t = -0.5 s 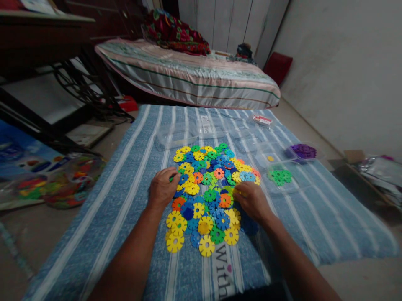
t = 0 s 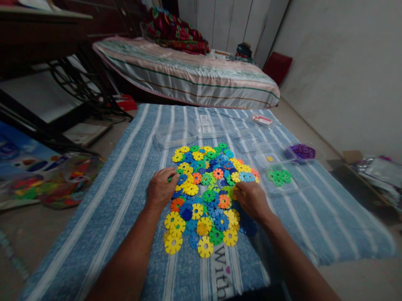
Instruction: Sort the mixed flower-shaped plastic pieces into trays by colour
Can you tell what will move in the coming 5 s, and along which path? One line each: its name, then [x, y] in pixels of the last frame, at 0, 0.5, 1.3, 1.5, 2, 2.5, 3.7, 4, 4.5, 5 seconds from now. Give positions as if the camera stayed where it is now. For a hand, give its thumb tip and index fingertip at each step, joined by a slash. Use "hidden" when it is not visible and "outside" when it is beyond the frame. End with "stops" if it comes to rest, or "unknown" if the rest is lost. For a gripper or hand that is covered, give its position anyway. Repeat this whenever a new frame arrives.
small yellow flower piece: [236, 189] [236, 188] [240, 184] [249, 176] [274, 154] stops
blue flower piece: hidden hidden hidden hidden hidden hidden hidden hidden [244, 209] [259, 133]
right hand: [238, 190]/[236, 193] [241, 190]/[236, 190] [243, 186]/[238, 183] [247, 179]/[243, 178] [249, 180]/[246, 179] [233, 204]/[231, 201] [248, 217]/[249, 211] [247, 217]/[246, 209] [246, 214]/[247, 214] [265, 142]/[265, 140]

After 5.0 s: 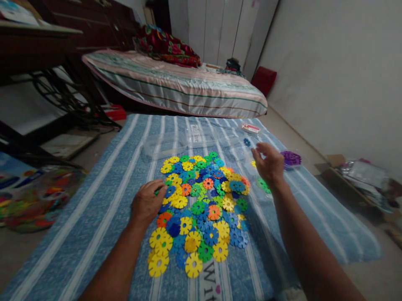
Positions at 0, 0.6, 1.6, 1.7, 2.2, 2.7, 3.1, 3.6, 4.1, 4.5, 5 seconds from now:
blue flower piece: hidden hidden [233, 212] [234, 202] [248, 148] [248, 148] [248, 148] [248, 148] hidden hidden hidden
blue flower piece: hidden hidden hidden hidden hidden [228, 219] [227, 220] [226, 220] [244, 149] [248, 149] [248, 149]
right hand: [252, 151]/[253, 150] [234, 224]/[230, 212] [237, 216]/[238, 220] [237, 199]/[240, 204] [237, 182]/[237, 186] [232, 223]/[227, 219] [230, 226]/[223, 219] [229, 225]/[226, 222] [247, 155]/[249, 156] [236, 190]/[237, 193] [240, 227]/[239, 230]

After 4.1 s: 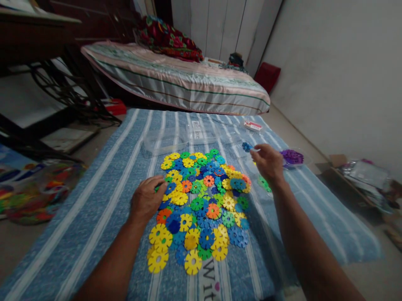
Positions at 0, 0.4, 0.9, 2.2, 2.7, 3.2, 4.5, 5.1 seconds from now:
blue flower piece: hidden hidden [239, 226] [246, 147] [246, 147] [246, 147] hidden hidden
blue flower piece: [241, 239] [241, 239] [241, 239] [241, 239] [243, 239] [242, 239] [249, 147] hidden
right hand: [249, 154]/[251, 155] [238, 189]/[238, 192] [240, 226]/[239, 229] [249, 167]/[248, 169] [248, 239]/[246, 236] [247, 249]/[246, 246] [241, 225]/[245, 218] [239, 223]/[238, 221]

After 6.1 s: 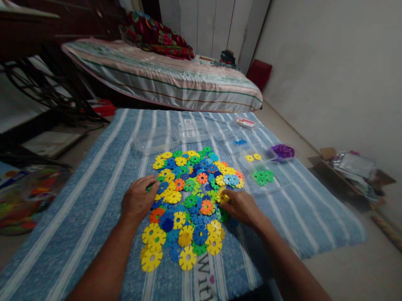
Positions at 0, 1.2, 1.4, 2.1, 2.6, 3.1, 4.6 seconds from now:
yellow flower piece: [224, 196] [254, 159] hidden hidden hidden hidden hidden
yellow flower piece: hidden [224, 194] [224, 194] [225, 196] [256, 158] hidden hidden
right hand: [223, 203]/[223, 197] [229, 184]/[227, 187] [223, 198]/[223, 196] [225, 196]/[228, 199] [230, 178]/[231, 185] [221, 197]/[220, 194] [226, 203]/[227, 198]

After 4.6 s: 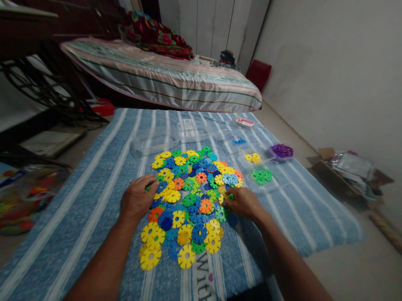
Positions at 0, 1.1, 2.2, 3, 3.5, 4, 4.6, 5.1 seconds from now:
green flower piece: [231, 196] [262, 176] hidden hidden hidden hidden hidden hidden
yellow flower piece: hidden [222, 203] [253, 158] hidden hidden hidden hidden hidden
yellow flower piece: hidden hidden [225, 202] [253, 158] hidden hidden hidden hidden
yellow flower piece: hidden hidden hidden [213, 227] [213, 230] [209, 228] [253, 157] hidden
right hand: [225, 203]/[226, 198] [222, 207]/[227, 209] [224, 207]/[222, 205] [226, 216]/[224, 211] [215, 241]/[212, 227] [212, 230]/[217, 238] [234, 170]/[231, 175] [215, 227]/[213, 224]

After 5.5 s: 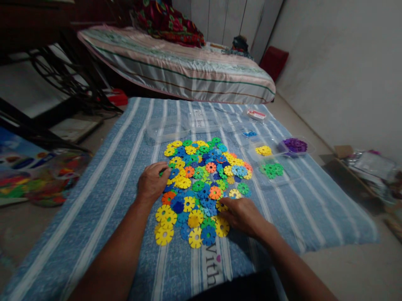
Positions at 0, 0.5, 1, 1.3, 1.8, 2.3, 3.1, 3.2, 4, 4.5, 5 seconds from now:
yellow flower piece: [221, 206] [264, 149] hidden hidden hidden hidden hidden hidden hidden hidden hidden
yellow flower piece: hidden [223, 220] [223, 220] [221, 220] [222, 216] [264, 149] [265, 150] hidden hidden hidden hidden
blue flower piece: [209, 236] [209, 236] [209, 236] [209, 236] [209, 236] [209, 236] [207, 239] [206, 238] [255, 128] [249, 133] [249, 133]
right hand: [223, 213]/[222, 209] [238, 175]/[237, 181] [232, 188]/[230, 189] [224, 229]/[222, 219] [226, 228]/[225, 227] [264, 154]/[267, 155] [212, 248]/[210, 237] [212, 248]/[210, 237] [254, 136]/[255, 135] [223, 201]/[222, 201] [216, 217]/[221, 211]

